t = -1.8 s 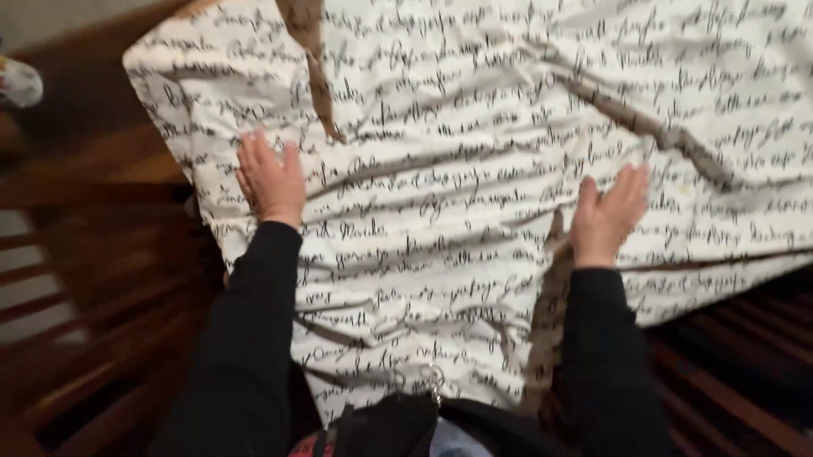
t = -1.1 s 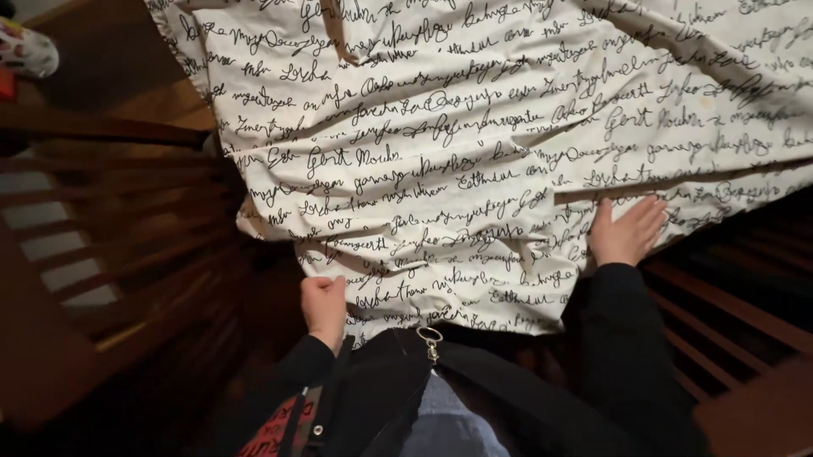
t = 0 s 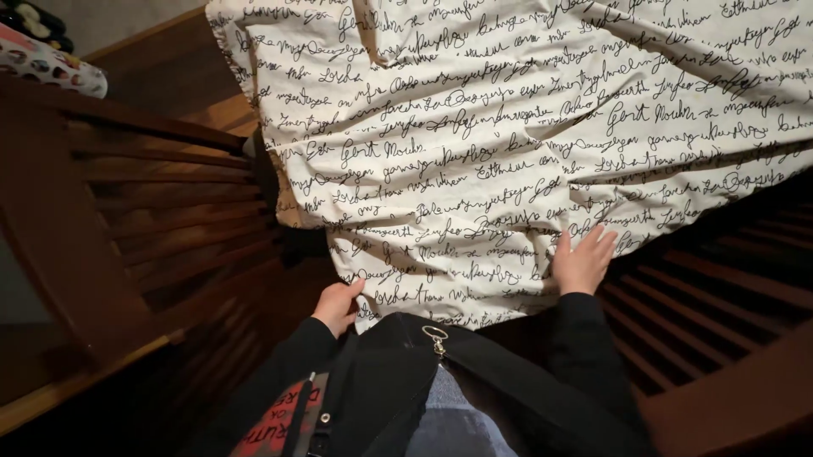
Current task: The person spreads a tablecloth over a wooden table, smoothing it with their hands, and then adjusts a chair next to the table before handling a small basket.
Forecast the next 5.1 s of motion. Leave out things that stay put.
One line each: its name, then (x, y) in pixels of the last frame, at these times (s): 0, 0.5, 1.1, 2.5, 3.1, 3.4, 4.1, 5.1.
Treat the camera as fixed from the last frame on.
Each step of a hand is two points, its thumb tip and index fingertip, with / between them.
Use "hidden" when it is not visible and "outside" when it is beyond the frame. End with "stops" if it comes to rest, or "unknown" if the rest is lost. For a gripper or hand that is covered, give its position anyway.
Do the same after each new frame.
white tablecloth with black script: (495, 133) (494, 130) (503, 118) (506, 102) (506, 105) (516, 106) (511, 129) (482, 89)
left hand: (363, 279)/(356, 289) (361, 303)/(341, 310) (390, 207)/(357, 167) (362, 172)/(337, 144) (362, 173)/(338, 148) (359, 175)/(337, 150) (374, 310)/(366, 275) (482, 320)/(468, 279)
right hand: (563, 231)/(601, 227) (573, 219)/(616, 214) (576, 167)/(617, 164) (487, 3)/outside (481, 67)/(515, 40) (455, 201)/(491, 178) (443, 281)/(487, 262) (479, 373)/(513, 347)

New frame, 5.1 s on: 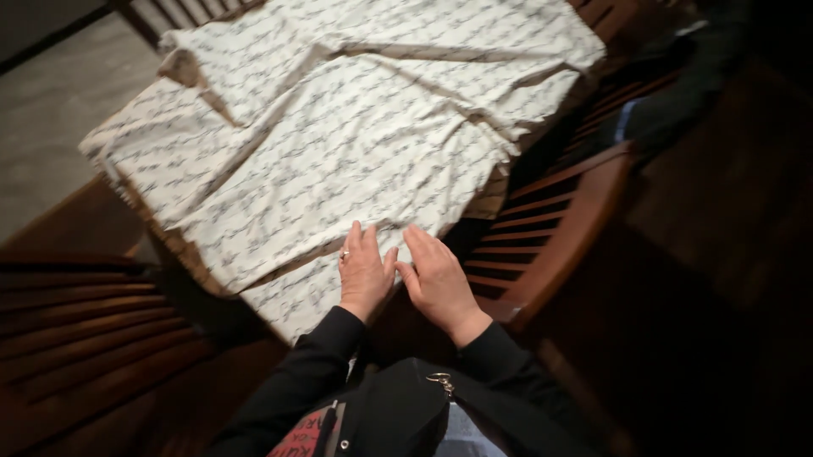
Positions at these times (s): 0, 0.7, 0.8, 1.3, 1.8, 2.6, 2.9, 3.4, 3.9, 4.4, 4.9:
white tablecloth with black script: (349, 133) (349, 133) (349, 133) (349, 133) (349, 133) (349, 133) (349, 133) (349, 133) (349, 133) (489, 16) (449, 36)
left hand: (397, 253)/(371, 227) (587, 231)/(579, 200) (595, 225)/(587, 194) (629, 134)/(626, 104) (668, 94)/(665, 63) (730, 15)/outside outside outside (593, 31)/(586, 43) (587, 38)/(574, 54) (574, 61)/(570, 61)
right hand: (394, 265)/(404, 230) (611, 225)/(612, 197) (624, 218)/(623, 189) (654, 116)/(652, 89) (711, 61)/(709, 35) outside outside outside outside outside outside

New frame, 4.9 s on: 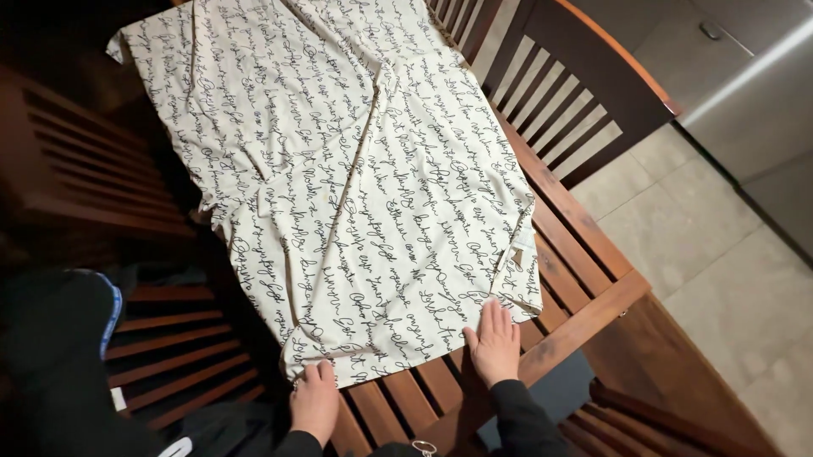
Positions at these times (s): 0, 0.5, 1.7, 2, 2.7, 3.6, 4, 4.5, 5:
white tablecloth with black script: (343, 171) (335, 188) (329, 186) (331, 184) (351, 187) (367, 206) (370, 207) stops
left hand: (324, 381)/(322, 369) (335, 381)/(339, 381) (323, 360)/(320, 360) (320, 358)/(314, 309) (318, 367)/(317, 316) (316, 366)/(301, 315) (314, 349)/(302, 312) (332, 347)/(327, 312) (307, 362)/(301, 328)
right hand: (467, 328)/(486, 301) (486, 314)/(510, 303) (499, 305)/(507, 318) (523, 296)/(560, 308) (573, 313)/(571, 316) (458, 293)/(497, 296) (393, 304)/(428, 289) (326, 337)/(341, 305) (353, 358)/(384, 335)

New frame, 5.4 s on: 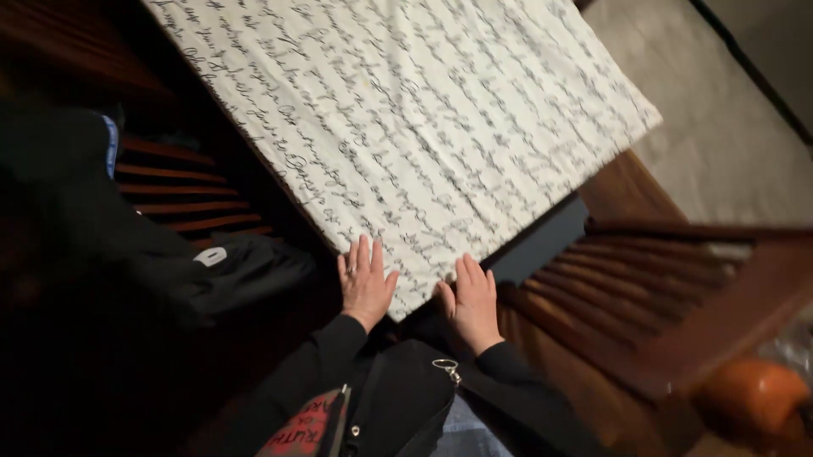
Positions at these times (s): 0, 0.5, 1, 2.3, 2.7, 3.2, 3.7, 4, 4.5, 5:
left hand: (398, 274)/(377, 242) (480, 292)/(485, 257) (657, 317)/(668, 294) outside outside outside outside outside outside outside
right hand: (438, 286)/(458, 261) (499, 320)/(519, 296) (735, 393)/(747, 376) outside outside outside outside outside outside outside

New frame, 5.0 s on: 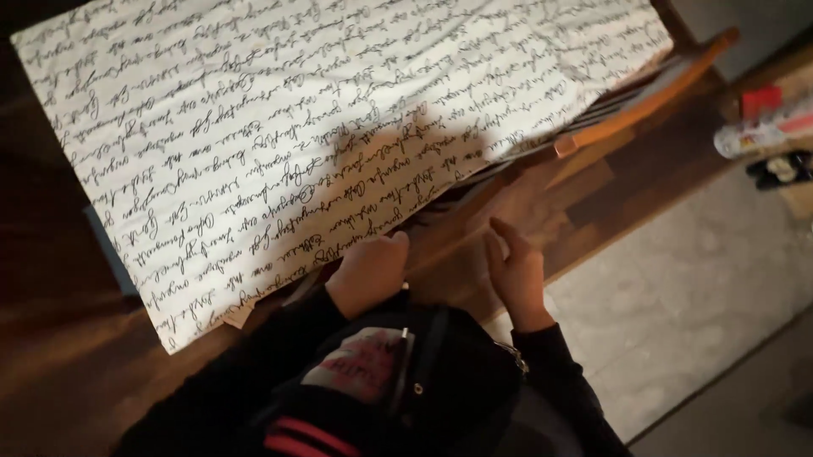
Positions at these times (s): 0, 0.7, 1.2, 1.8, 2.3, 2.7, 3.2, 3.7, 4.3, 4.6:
white tablecloth with black script: (324, 121) (324, 121) (324, 121) (380, 111) (380, 108) (381, 111) (382, 93) (419, 91) stops
wooden slat-back chair: (438, 222) (399, 255) (427, 277) (415, 264) stops
wooden slat-back chair: (642, 99) (642, 99) (642, 99) (642, 99) (642, 99) (642, 99) (602, 97) (620, 96) (616, 126) (609, 144)
left hand: (398, 260)/(391, 257) (403, 267)/(403, 266) (434, 304)/(431, 309) (260, 274)/(268, 282) (264, 296)/(277, 302) (266, 295)/(274, 302) (277, 263)/(285, 259) (274, 283)/(278, 271) (458, 185)/(445, 172) (574, 166)/(557, 145)
right hand: (490, 235)/(492, 217) (483, 191)/(475, 187) (520, 219)/(498, 222) (473, 166)/(475, 176) (475, 185)/(477, 188) (523, 190)/(519, 191) (598, 106)/(588, 97) (621, 112)/(609, 110) (613, 120)/(589, 132) (576, 188)/(593, 190)

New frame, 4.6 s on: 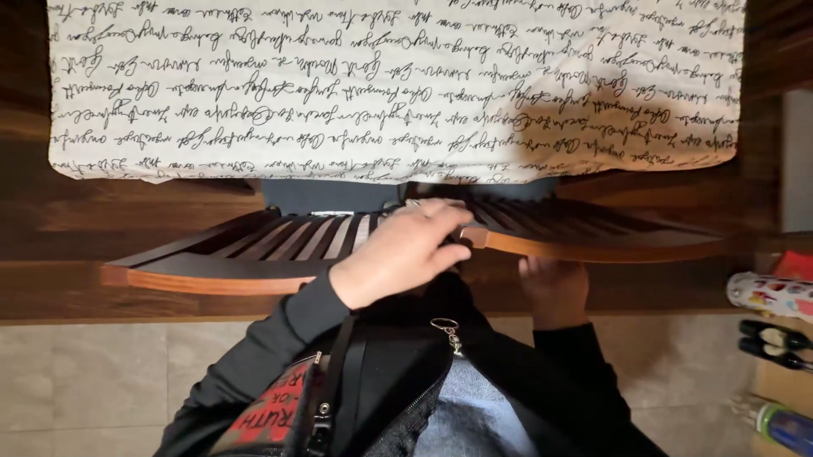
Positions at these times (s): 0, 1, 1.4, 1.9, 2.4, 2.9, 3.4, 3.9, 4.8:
white tablecloth with black script: (400, 86) (477, 80) (478, 87) (477, 89) (487, 81) (495, 59) (487, 39) (430, 49) (373, 61)
wooden slat-back chair: (578, 232) (559, 229) (555, 223) (543, 224) (536, 228) (527, 229) (515, 224) stops
left hand: (466, 249)/(469, 216) (510, 213)/(467, 211) (510, 206)/(468, 209) (506, 206)/(464, 209) (506, 205)/(465, 210) (510, 201)/(467, 214) (456, 171)/(422, 186) (282, 121)/(229, 118) (248, 129)/(167, 122)
right hand: (515, 257)/(529, 268) (621, 166)/(664, 138) (601, 156)/(634, 126) (587, 170)/(612, 134) (551, 201)/(549, 155) (553, 208)/(550, 158) (548, 186)/(547, 146) (528, 139)/(571, 119) (508, 137)/(567, 122)

